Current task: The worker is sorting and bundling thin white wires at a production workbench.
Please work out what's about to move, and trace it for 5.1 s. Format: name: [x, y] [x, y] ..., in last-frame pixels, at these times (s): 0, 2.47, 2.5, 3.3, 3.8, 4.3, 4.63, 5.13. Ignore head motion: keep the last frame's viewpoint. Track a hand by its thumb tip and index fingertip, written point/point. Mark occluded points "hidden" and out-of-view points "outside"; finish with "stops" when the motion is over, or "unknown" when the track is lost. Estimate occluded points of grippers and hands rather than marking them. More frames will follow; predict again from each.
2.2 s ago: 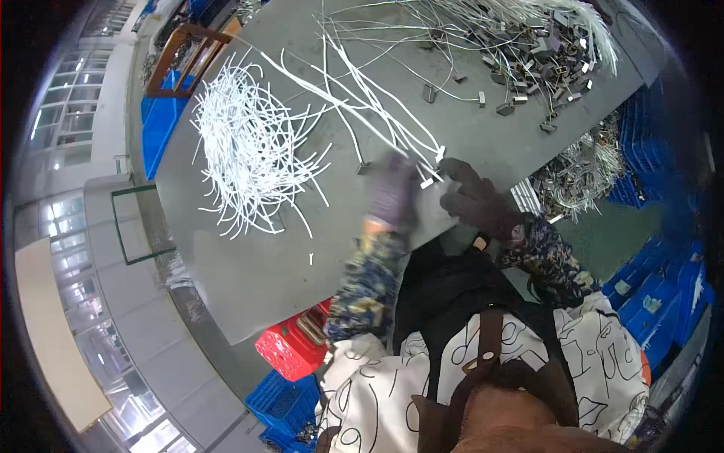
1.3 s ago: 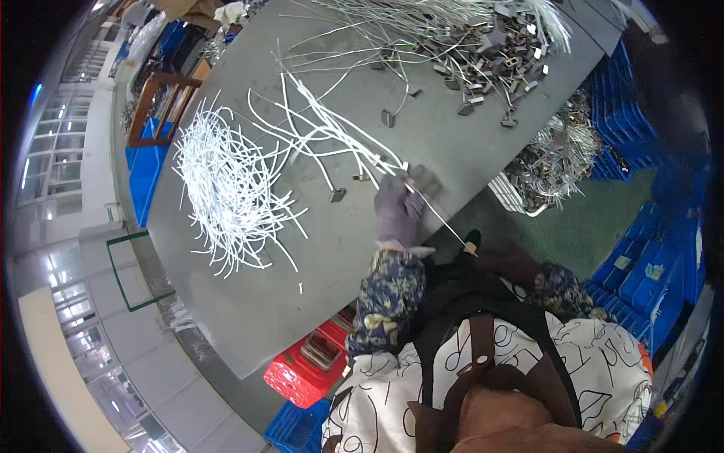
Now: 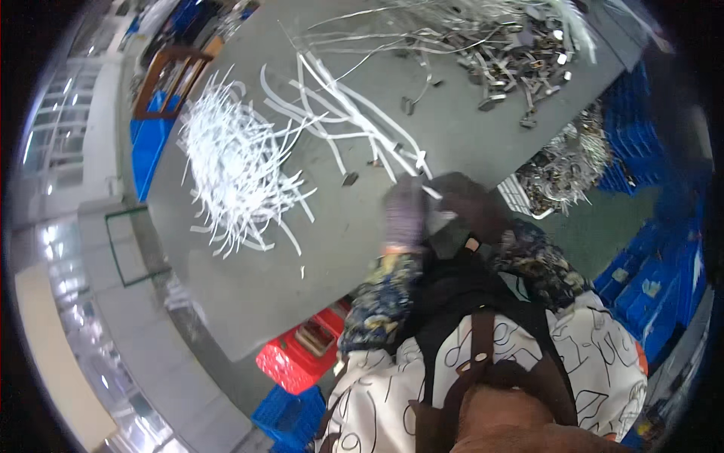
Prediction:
white wire sleeve: hidden [364, 90] [366, 92] [416, 95] [401, 123] [373, 103] [373, 103] hidden
thin metal wire with end clip: hidden [451, 261] [451, 261] [496, 214] [451, 173] hidden hidden hidden
white wire sleeve: hidden hidden hidden hidden hidden hidden [355, 140] [380, 106]
thin metal wire with end clip: hidden hidden hidden hidden hidden hidden [442, 73] [482, 208]
left hand: [418, 198]/[414, 179] [410, 131]/[412, 131] [411, 134]/[414, 134] [476, 176]/[475, 167] [435, 169]/[435, 163] [293, 203]/[289, 208] [402, 197]/[409, 195] [433, 142]/[439, 144]
right hand: [447, 209]/[442, 188] [546, 312]/[551, 310] [546, 313]/[551, 311] [525, 287]/[525, 281] [473, 211]/[470, 199] [433, 106]/[442, 90] [464, 114]/[465, 110] [518, 277]/[521, 270]

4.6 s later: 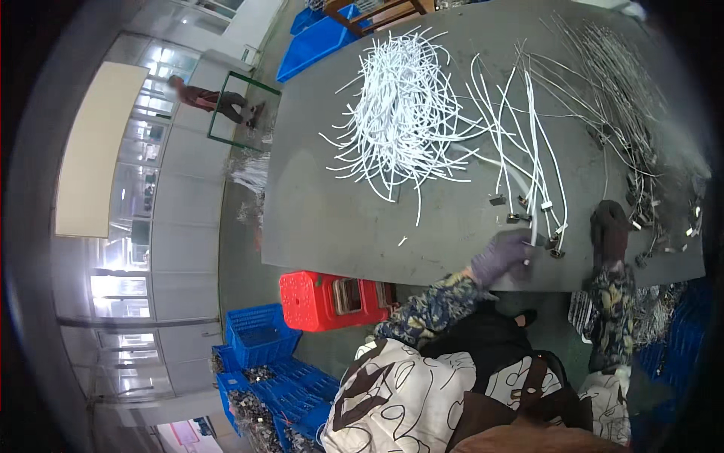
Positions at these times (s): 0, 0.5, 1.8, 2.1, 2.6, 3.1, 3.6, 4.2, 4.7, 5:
white wire sleeve: [509, 170] [540, 157] [538, 164] [519, 164] [519, 164] hidden hidden hidden hidden hidden
thin metal wire with end clip: [605, 170] [566, 293] [560, 231] hidden hidden hidden hidden hidden hidden hidden
white wire sleeve: hidden hidden hidden hidden [450, 166] [549, 152] [541, 117] [532, 152] [534, 178] [546, 167]
thin metal wire with end clip: hidden hidden hidden hidden hidden [546, 313] [545, 297] [547, 304] [559, 281] hidden
left hand: [532, 243]/[536, 245] [570, 218]/[573, 222] [557, 207]/[555, 207] [442, 181]/[439, 165] [463, 210]/[460, 199] [557, 208]/[556, 191] [545, 154]/[545, 156] [556, 233]/[554, 220] [560, 265]/[561, 261] [533, 200]/[526, 198]
right hand: [602, 213]/[603, 210] [553, 365]/[557, 361] [562, 272]/[565, 258] [597, 224]/[613, 216] [604, 284]/[605, 280] [528, 388]/[534, 381] [535, 395]/[542, 393] [538, 391]/[540, 388] [565, 309]/[565, 291] [573, 267]/[584, 245]

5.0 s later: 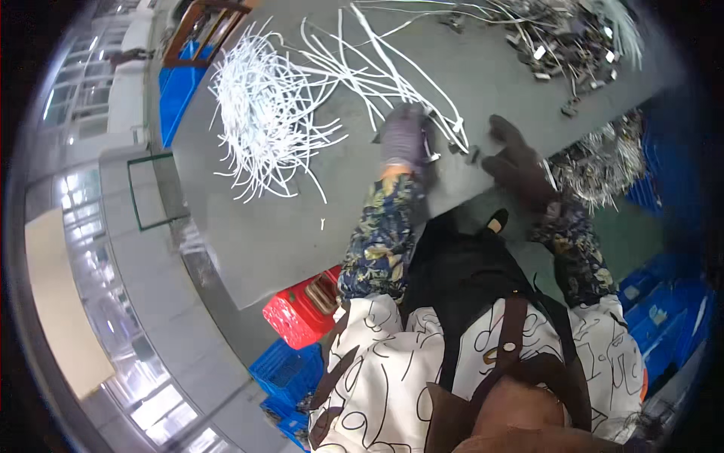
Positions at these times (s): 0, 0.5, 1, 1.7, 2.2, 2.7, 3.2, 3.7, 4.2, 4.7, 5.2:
white wire sleeve: hidden [340, 150] [465, 59] [407, 28] [431, 46] [445, 81] hidden hidden hidden hidden hidden
thin metal wire with end clip: hidden hidden [506, 194] [497, 176] [469, 103] hidden hidden hidden hidden hidden hidden
white wire sleeve: hidden hidden hidden hidden hidden hidden [474, 93] [435, 45] [417, 50] [479, 65] [461, 63]
thin metal wire with end clip: hidden hidden hidden hidden hidden hidden [541, 122] [513, 196] [514, 212] [542, 211] [506, 135]
left hand: [431, 114]/[425, 116] [373, 162]/[377, 163] [509, 127]/[508, 122] [460, 96]/[463, 101] [465, 104]/[464, 108] [343, 159]/[339, 163] [529, 152]/[530, 144] [491, 76]/[491, 79] [465, 81]/[466, 81] [510, 168]/[512, 163] [506, 142]/[507, 137]
right hand: [504, 159]/[509, 131] [554, 128]/[558, 131] [524, 275]/[522, 270] [536, 256]/[537, 253] [499, 157]/[500, 148] [540, 97]/[555, 84] [536, 191]/[534, 182] [543, 301]/[545, 301] [562, 295]/[562, 299] [555, 281]/[556, 282] [516, 172]/[515, 149]

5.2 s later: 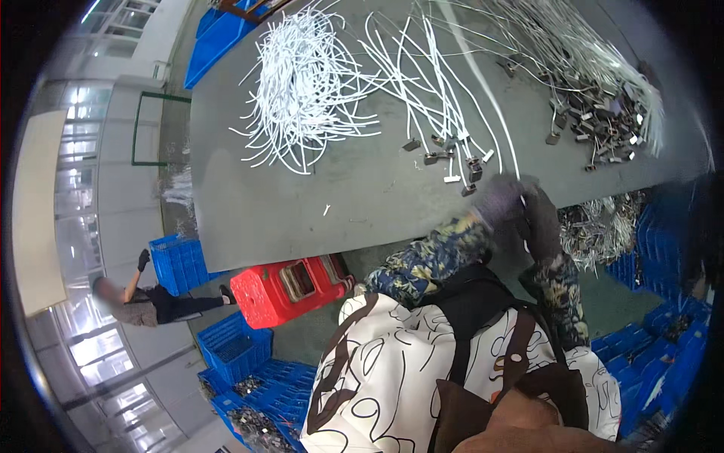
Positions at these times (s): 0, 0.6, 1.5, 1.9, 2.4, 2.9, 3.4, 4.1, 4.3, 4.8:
white wire sleeve: [492, 100] [470, 103] [470, 103] [470, 103] hidden hidden hidden hidden hidden hidden
white wire sleeve: hidden hidden hidden [367, 135] [464, 86] [446, 60] [485, 133] [479, 107] [488, 138] [471, 105]
thin metal wire with end clip: hidden hidden [539, 144] [544, 148] [507, 217] [509, 231] [517, 246] [512, 231] [514, 235] hidden
left hand: [515, 182]/[517, 178] [373, 147]/[364, 146] [372, 148]/[362, 148] [402, 171]/[403, 165] [500, 130]/[502, 130] [483, 80]/[482, 82] [526, 205]/[525, 203] [514, 194]/[512, 188] [518, 213]/[516, 201] [423, 115]/[416, 111]
right hand: [518, 211]/[523, 190] [549, 166]/[550, 162] [531, 223]/[534, 217] [531, 241]/[533, 231] [511, 336]/[513, 330] [515, 330]/[520, 328] [518, 318]/[519, 317] [518, 317]/[521, 311] [518, 305]/[518, 293] [518, 164]/[527, 139]

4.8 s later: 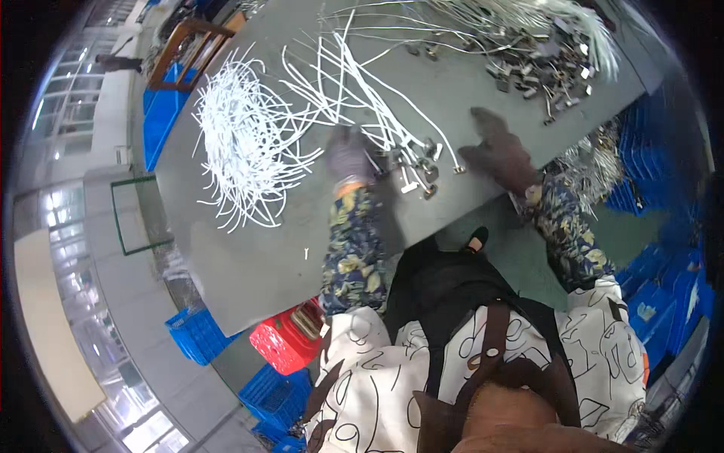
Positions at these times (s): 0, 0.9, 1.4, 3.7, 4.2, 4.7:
white wire sleeve: hidden [389, 116] [376, 80] [389, 158] hidden hidden
thin metal wire with end clip: hidden [479, 106] [495, 227] [480, 230] hidden hidden
white wire sleeve: hidden hidden hidden hidden [319, 122] [455, 125]
thin metal wire with end clip: hidden [518, 80] [518, 80] [518, 80] [518, 80] [520, 222]
left hand: [364, 133]/[358, 130] [453, 175]/[455, 163] [418, 103]/[423, 103] [419, 155]/[432, 160] [361, 144]/[365, 149] [493, 170]/[498, 168]
right hand: [472, 150]/[474, 119] [494, 168]/[490, 163] [534, 302]/[535, 302] [521, 286]/[519, 275] [483, 146]/[499, 123] [514, 250]/[512, 245]

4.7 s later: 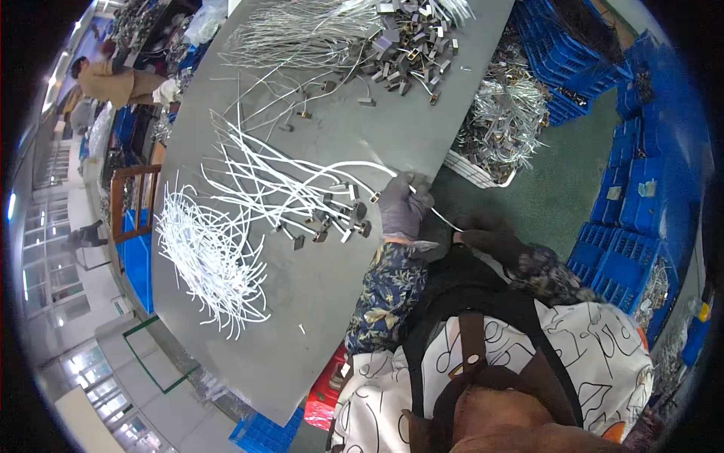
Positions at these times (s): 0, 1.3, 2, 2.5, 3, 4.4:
white wire sleeve: [351, 163] [311, 198] hidden hidden hidden hidden
thin metal wire with end clip: [441, 216] [438, 241] hidden hidden hidden hidden
white wire sleeve: hidden hidden [240, 238] [281, 208] [294, 167] [344, 170]
thin metal wire with end clip: hidden hidden hidden [352, 106] [419, 214] [466, 234]
left hand: [405, 179]/[409, 175] [358, 203]/[367, 208] [264, 235]/[262, 242] [339, 206]/[343, 203] [347, 169]/[349, 168] [419, 207]/[419, 201]
right hand: [465, 236]/[462, 232] [495, 249]/[492, 247] [375, 119]/[373, 98] [375, 134]/[373, 120] [510, 264]/[511, 260] [513, 256]/[517, 255]

